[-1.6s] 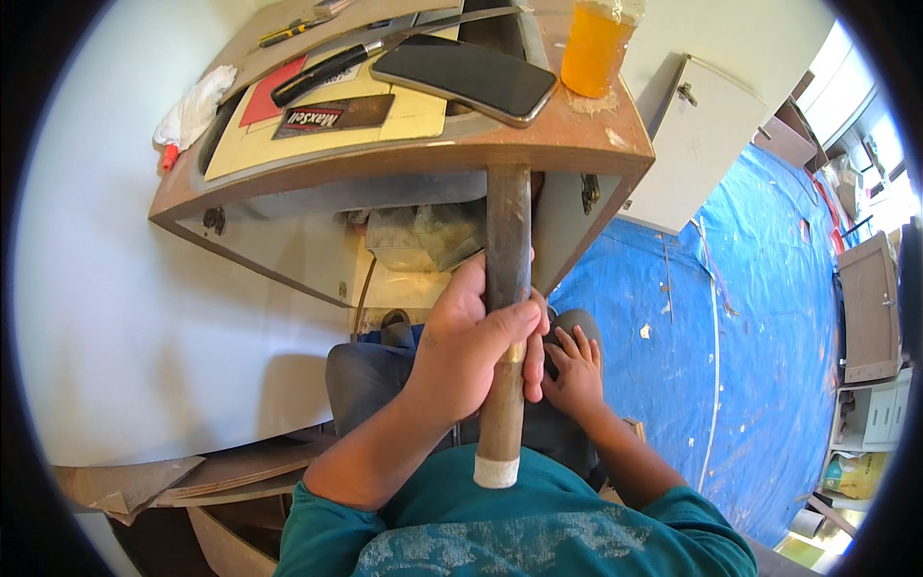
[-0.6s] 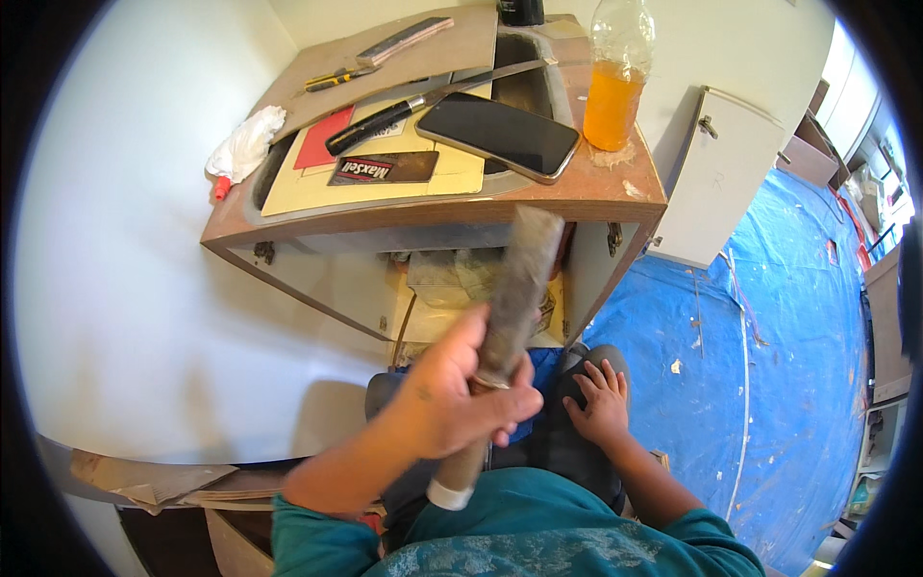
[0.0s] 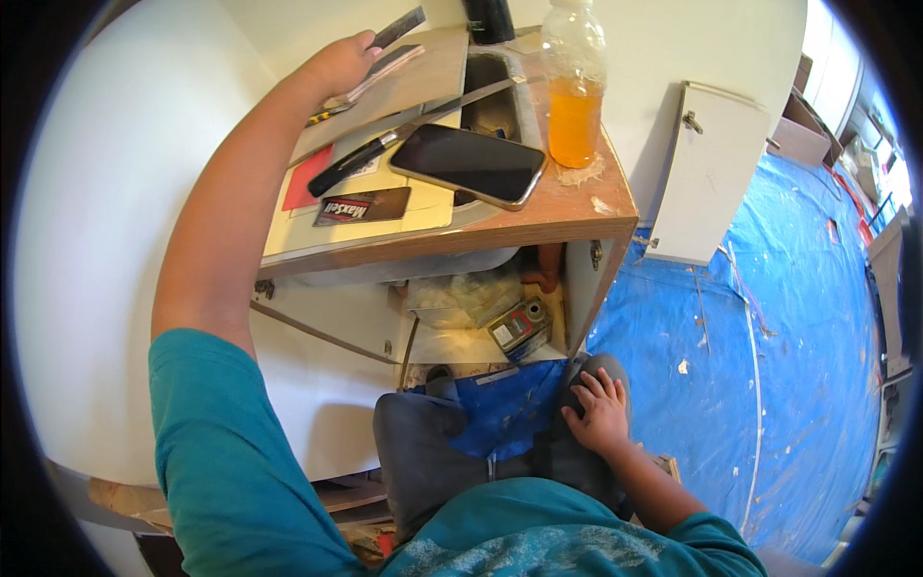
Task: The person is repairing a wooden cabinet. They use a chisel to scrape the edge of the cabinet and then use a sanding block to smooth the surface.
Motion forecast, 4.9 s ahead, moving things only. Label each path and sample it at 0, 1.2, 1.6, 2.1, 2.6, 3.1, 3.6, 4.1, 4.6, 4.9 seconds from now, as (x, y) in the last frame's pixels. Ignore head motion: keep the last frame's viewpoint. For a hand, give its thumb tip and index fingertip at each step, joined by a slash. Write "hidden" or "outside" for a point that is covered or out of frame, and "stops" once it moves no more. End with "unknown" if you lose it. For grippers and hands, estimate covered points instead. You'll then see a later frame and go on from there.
wooden-handled flat chisel: (375, 42) (369, 82) stops
MaxSell flat metal blade: (362, 206) (362, 206) (362, 206) (357, 202) (366, 194) (350, 268) (542, 407) (581, 349) (598, 338) (538, 310)
left hand: (380, 50)/(373, 43) (334, 51)/(341, 51) (377, 389)/(381, 399) (412, 402)/(395, 392) (409, 400)/(394, 393) (408, 401)/(396, 394) (409, 337)/(427, 329) (473, 254)/(504, 236) (536, 275)/(549, 250) (536, 344)/(505, 284)
right hand: (568, 411)/(576, 388) (569, 407)/(578, 387) (562, 403)/(568, 386) (373, 200)/(396, 184) (374, 197)/(386, 171) (357, 273)/(371, 247) (549, 420)/(540, 392) (592, 341)/(570, 320) (635, 322)/(583, 299) (577, 288)/(518, 275)

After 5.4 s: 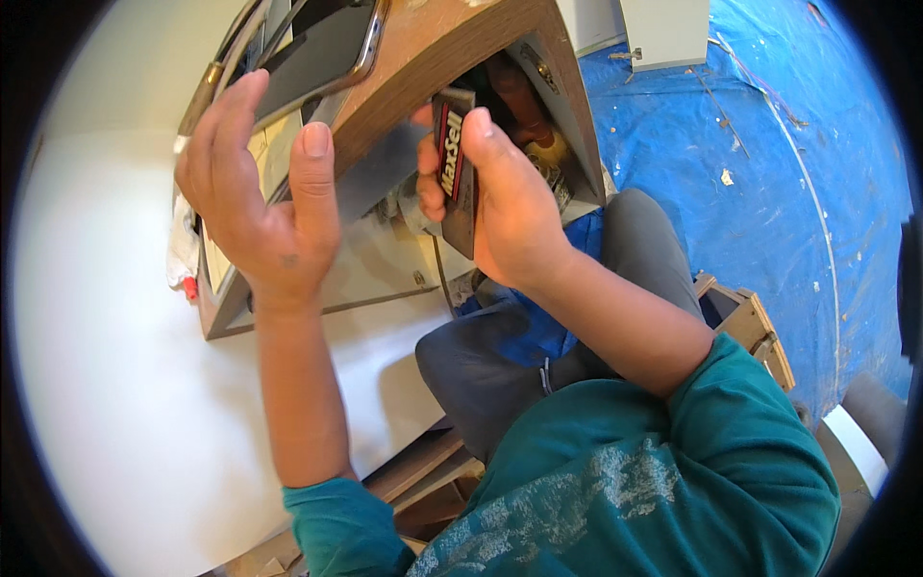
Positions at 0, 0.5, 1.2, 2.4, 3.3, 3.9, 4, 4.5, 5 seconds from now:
MaxSell flat metal blade: (456, 173) (423, 193) (404, 196) (395, 185) (393, 188) (386, 184) (387, 181) (396, 180) (388, 179)
left hand: (333, 126)/(274, 77) (439, 162)/(347, 27) (438, 157)/(337, 17) (414, 144)/(335, 9) (433, 158)/(341, 19) (415, 143)/(334, 9) unknown
right hand: (480, 110)/(418, 122) (454, 118)/(405, 157) (453, 114)/(391, 114) (450, 96)/(396, 126) (453, 112)/(397, 136) (449, 98)/(394, 123) (452, 94)/(394, 128) (458, 102)/(403, 129) (461, 90)/(399, 116)

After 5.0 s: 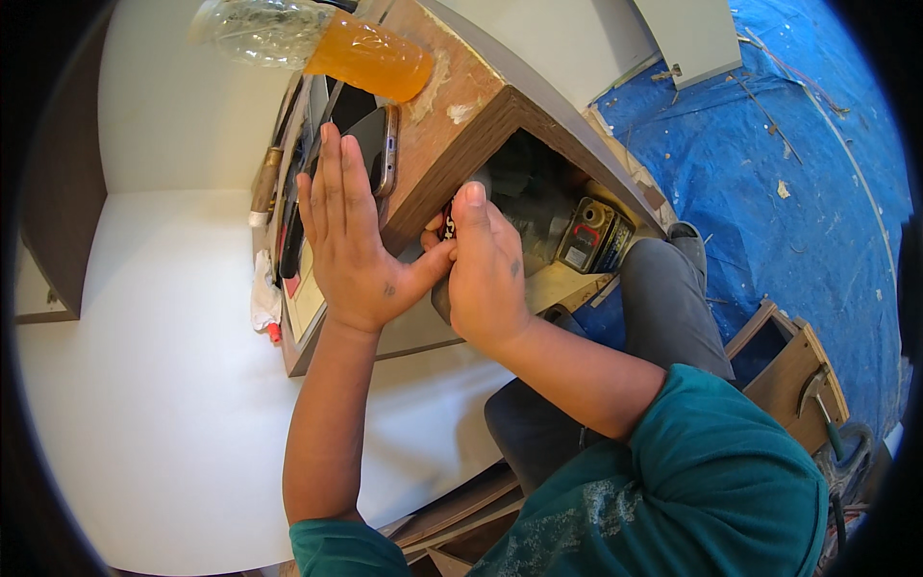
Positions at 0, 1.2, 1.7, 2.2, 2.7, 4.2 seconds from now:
right hand: (476, 184)/(430, 211) (480, 185)/(431, 205) (480, 180)/(429, 190) (483, 176)/(432, 190) (483, 168)/(433, 192) (488, 181)/(439, 199)

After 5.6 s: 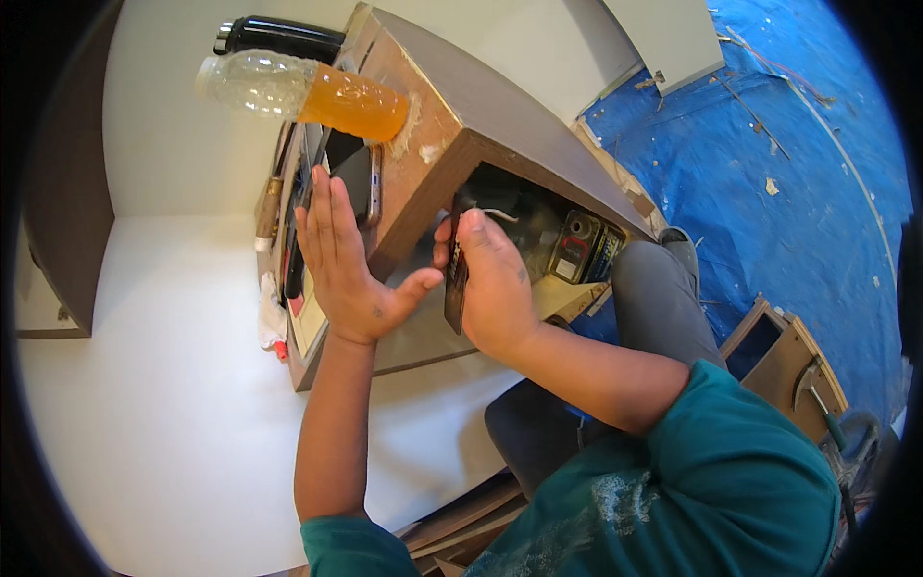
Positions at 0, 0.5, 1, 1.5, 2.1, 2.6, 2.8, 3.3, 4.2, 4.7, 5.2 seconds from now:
MaxSell flat metal blade: (457, 263) (547, 341) hidden hidden hidden hidden hidden hidden (511, 292) (455, 256) (439, 241)
left hand: (444, 274)/(334, 182) (511, 247)/(475, 209) (544, 178)/(491, 158) (486, 146)/(507, 158) (493, 135)/(514, 149) (507, 164)/(509, 157) (496, 152)/(494, 151) (488, 169)/(488, 160) (456, 318)/(453, 284) (466, 272)/(423, 242) (449, 261)/(412, 251)
right hand: (473, 214)/(442, 238) (532, 360)/(549, 371) (576, 350)/(570, 338) (584, 348)/(571, 342) (571, 354)/(568, 341) (588, 331)/(581, 328) (584, 334)/(573, 331) (568, 348)/(567, 340) (521, 247)/(481, 248) (466, 230)/(433, 254) (458, 218)/(426, 254)

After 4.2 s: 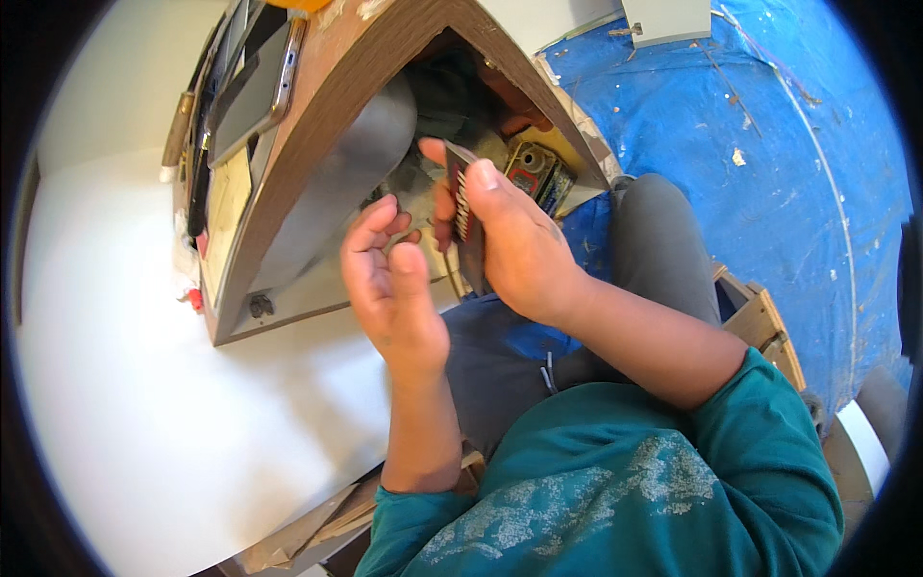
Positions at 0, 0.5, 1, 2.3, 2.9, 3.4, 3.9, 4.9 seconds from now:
MaxSell flat metal blade: (464, 216) (393, 160) (373, 138) (369, 168) (367, 138) (360, 141) (367, 135) (357, 136)
left hand: (389, 248)/(386, 203) (407, 183)/(351, 147) (384, 166)/(335, 158) (326, 184)/(355, 173) (355, 204)/(349, 152) (346, 208)/(338, 165) (359, 199)/(346, 158) (346, 202)/(341, 158)
right hand: (486, 155)/(426, 159) (414, 119)/(362, 156) (406, 98)/(352, 154) (385, 151)/(354, 130) (368, 146)/(348, 141) (369, 147)/(353, 175) (367, 139)/(358, 170) (375, 122)/(338, 108)

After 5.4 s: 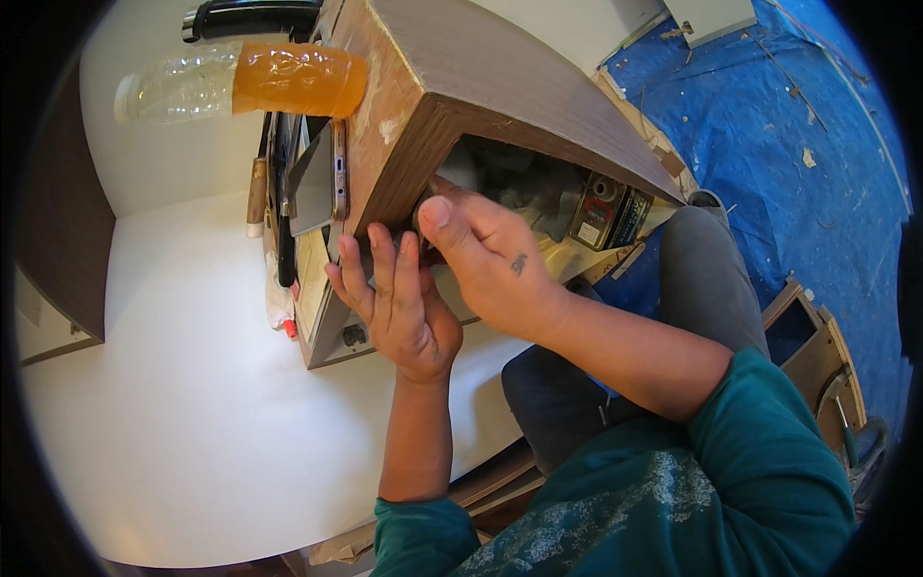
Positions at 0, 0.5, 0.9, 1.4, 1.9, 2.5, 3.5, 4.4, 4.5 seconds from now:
MaxSell flat metal blade: (421, 219) (430, 213) (429, 210) (431, 206) (430, 205) (433, 204) (432, 205) (423, 209) (424, 209)
left hand: (417, 265)/(410, 230) (418, 265)/(414, 227) (426, 259)/(421, 220) (420, 252)/(413, 213) (412, 254)/(412, 213) (414, 251)/(414, 208) (419, 257)/(416, 217) (414, 269)/(409, 231) (414, 269)/(409, 230)
right hand: (429, 205)/(397, 200) (438, 203)/(402, 196) (441, 195)/(408, 204) (443, 178)/(414, 204) (443, 181)/(405, 182) (448, 171)/(406, 185) (444, 186)/(421, 219) (432, 200)/(402, 195) (432, 201)/(402, 195)

